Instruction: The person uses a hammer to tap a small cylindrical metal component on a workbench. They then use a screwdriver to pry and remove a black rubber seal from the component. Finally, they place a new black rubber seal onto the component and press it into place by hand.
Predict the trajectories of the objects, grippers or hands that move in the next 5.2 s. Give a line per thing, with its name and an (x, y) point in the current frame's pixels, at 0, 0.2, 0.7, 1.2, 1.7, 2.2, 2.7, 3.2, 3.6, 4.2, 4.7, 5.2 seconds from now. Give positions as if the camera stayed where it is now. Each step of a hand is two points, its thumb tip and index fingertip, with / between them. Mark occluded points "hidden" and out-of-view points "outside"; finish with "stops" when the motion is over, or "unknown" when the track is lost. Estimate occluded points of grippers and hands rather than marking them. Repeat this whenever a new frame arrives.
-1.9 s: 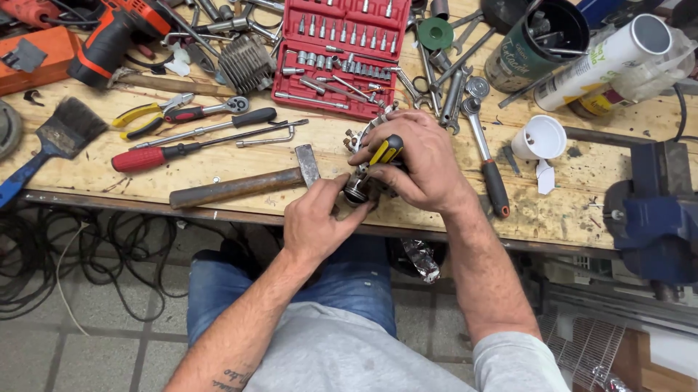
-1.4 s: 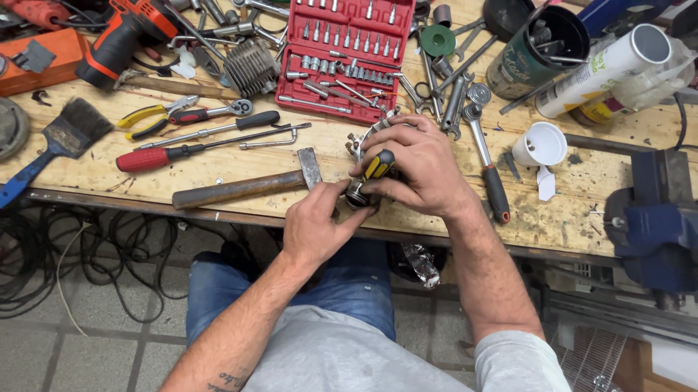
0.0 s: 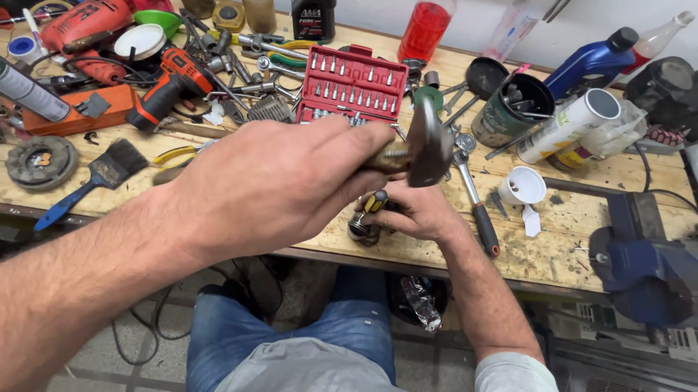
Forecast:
wooden-handled hammer: (384, 158) (368, 176) (361, 173) (368, 150) (351, 180) (369, 149) (356, 180) (362, 167) (363, 157) (352, 164) (368, 168) (362, 176)
left hand: (374, 182)/(381, 139) (354, 196)/(356, 159) (347, 189)/(335, 165) (357, 173)/(362, 122) (340, 196)/(327, 171) (359, 174)/(367, 122) (350, 195)/(339, 164) (354, 187)/(347, 153) (358, 180)/(356, 135) (344, 181)/(327, 161) (359, 191)/(348, 167) (351, 192)/(338, 166)
right hand: (371, 220)/(365, 208) (365, 226)/(362, 193) (364, 224)/(360, 200) (364, 222)/(358, 207) (366, 225)/(361, 201) (367, 221)/(361, 208) (364, 225)/(366, 206) (366, 223)/(360, 205) (365, 220)/(356, 206) (364, 224)/(355, 208) (360, 221)/(355, 195) (361, 223)/(352, 197)

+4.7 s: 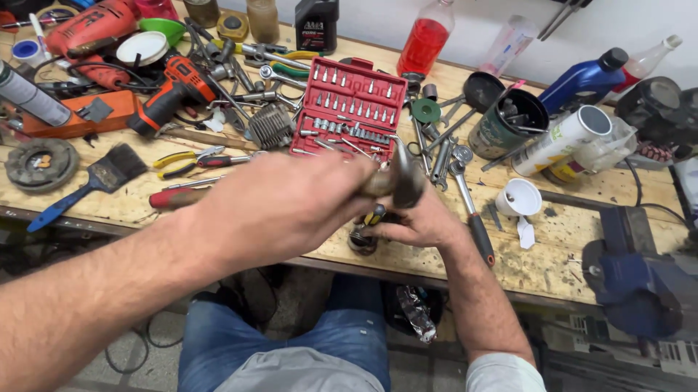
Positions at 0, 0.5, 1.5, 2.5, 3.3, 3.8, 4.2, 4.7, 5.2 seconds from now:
wooden-handled hammer: (381, 181) (373, 188) (373, 189) (370, 187) (384, 187) (311, 169) (261, 211) stops
yellow and black screwdriver: (373, 217) (375, 219) (375, 222) (376, 220) (374, 222) (379, 212) (391, 195) (413, 177) (427, 166)
small engine block with finned flywheel: hidden hidden hidden hidden hidden (372, 195) (377, 197) (383, 191) (395, 195)
left hand: (370, 203)/(360, 180) (361, 204)/(349, 178) (359, 204)/(353, 175) (357, 203)/(343, 179) (376, 207)/(383, 163) (317, 191)/(316, 150) (285, 226)/(293, 203) (372, 250)/(351, 210) (378, 240)/(358, 217)
right hand: (368, 234)/(363, 208) (368, 236)/(360, 210) (371, 240)/(356, 210) (372, 239)/(357, 206) (372, 236)/(360, 212) (374, 230)/(367, 215) (379, 208)/(374, 198) (407, 177)/(392, 181) (425, 164)/(407, 172)

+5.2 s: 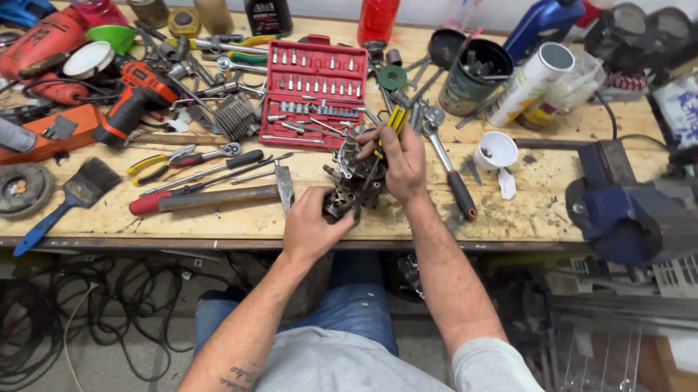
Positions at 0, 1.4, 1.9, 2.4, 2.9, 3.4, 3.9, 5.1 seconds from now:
yellow and black screwdriver: (390, 131) (408, 136) (437, 169) (380, 221) (360, 235) (365, 230) (350, 220) (535, 239)
small metal piston: (339, 204) (328, 201) (328, 200) (329, 209) (312, 219) (305, 207) (295, 198) (500, 192)
small engine block with finned flywheel: (362, 163) (374, 165) (394, 173) stops
steel piston pin: hidden hidden hidden hidden (357, 222) (339, 220) (326, 206) (516, 216)
left hand: (357, 212)/(335, 193) (337, 224)/(326, 187) (340, 223)/(328, 186) (343, 234)/(327, 194) (332, 244)/(316, 202) (323, 233)/(310, 202) (304, 200)/(303, 194) (481, 227)/(483, 184)
right hand: (387, 129)/(372, 140) (400, 144)/(388, 146) (426, 169)/(416, 159) (359, 218)/(356, 220) (352, 219)/(346, 240) (336, 222)/(337, 224) (324, 213)/(330, 203) (512, 218)/(519, 211)

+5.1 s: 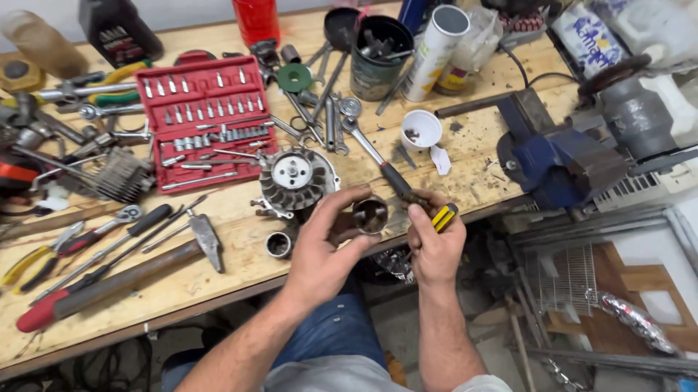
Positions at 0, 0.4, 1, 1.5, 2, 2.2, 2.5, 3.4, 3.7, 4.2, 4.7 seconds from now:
yellow and black screwdriver: (441, 220) (458, 231) (465, 234) (457, 231) (452, 235) (457, 232) (457, 235) (457, 227) (458, 226) (462, 155) (421, 152)
small metal piston: (370, 215) (396, 195) (399, 192) (388, 195) (385, 200) (383, 199) (384, 204) (391, 201) (393, 200) (383, 206) (375, 230)
steel piston pin: (418, 200) (432, 201) (438, 201) (423, 200) (416, 205) (425, 203) (422, 205) (423, 196) (421, 196) (436, 132) hidden
left hand: (376, 239)/(364, 191) (399, 219)/(388, 174) (395, 210)/(398, 171) (375, 204)/(393, 178) (370, 205)/(388, 180) (367, 203)/(391, 179) (367, 208)/(396, 185) (392, 227)/(388, 179) (389, 227)/(386, 179) (391, 227)/(379, 188) (381, 244)/(373, 208)
right hand: (414, 205)/(420, 193) (435, 209)/(442, 196) (440, 210)/(448, 193) (422, 211)/(433, 195) (409, 208)/(425, 200) (423, 208)/(428, 198) (420, 213)/(429, 198) (422, 205)/(433, 190) (420, 206)/(433, 190) (431, 138)/(436, 127) (406, 155)/(404, 131)

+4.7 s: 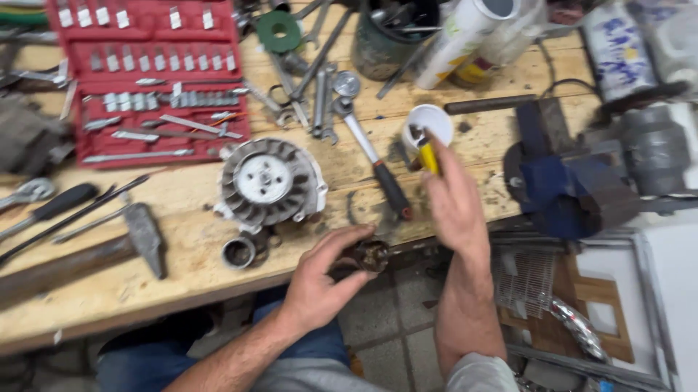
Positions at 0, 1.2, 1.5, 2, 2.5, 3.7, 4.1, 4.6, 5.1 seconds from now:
yellow and black screwdriver: (429, 158) (325, 137) (325, 137) (325, 137) hidden hidden hidden hidden hidden
small metal piston: (369, 257) (129, 329) (163, 263) (188, 229) (192, 235) (169, 275) (178, 273) (181, 267) (182, 269)
large steel socket: (239, 254) (225, 251) (314, 255) outside hidden hidden hidden hidden hidden
left hand: (374, 274)/(371, 230) (158, 349)/(111, 316) (191, 284)/(148, 245) (213, 247)/(174, 215) (210, 250)/(174, 219) (159, 312)/(118, 269) (162, 308)/(132, 266) (154, 297)/(138, 264) (155, 295)/(147, 266)
right hand: (422, 174)/(422, 139) (203, 264)/(239, 230) (295, 271)/(317, 232) outside outside (195, 284)/(188, 235) (199, 277)/(193, 237) (195, 280)/(192, 229) (190, 285)/(184, 238)

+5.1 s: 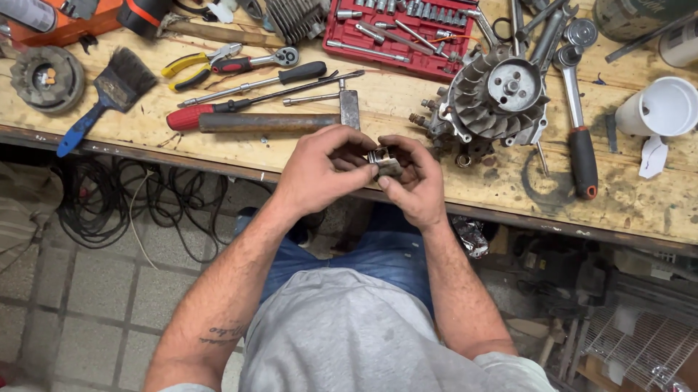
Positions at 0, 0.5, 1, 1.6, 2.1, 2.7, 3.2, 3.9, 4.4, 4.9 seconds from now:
small metal piston: (385, 162) (386, 166) (387, 169) (386, 161) (388, 161) (385, 164) (387, 156) (381, 147) (381, 139) (386, 151)
left hand: (369, 171)/(369, 147) (371, 176)/(374, 148) (377, 178)/(382, 147) (369, 178)/(382, 145) (376, 178)/(382, 138) (381, 180)/(380, 145) (373, 171)/(381, 146) (362, 163)/(371, 144) (189, 61)/(181, 39) (384, 155)/(376, 135)
right hand: (379, 179)/(387, 141) (379, 186)/(388, 148) (381, 192)/(392, 150) (376, 179)/(395, 142) (381, 173)/(395, 139) (383, 177)/(390, 144) (377, 174)/(392, 139) (368, 163)/(391, 135) (372, 158)/(388, 123) (363, 163)/(380, 129)

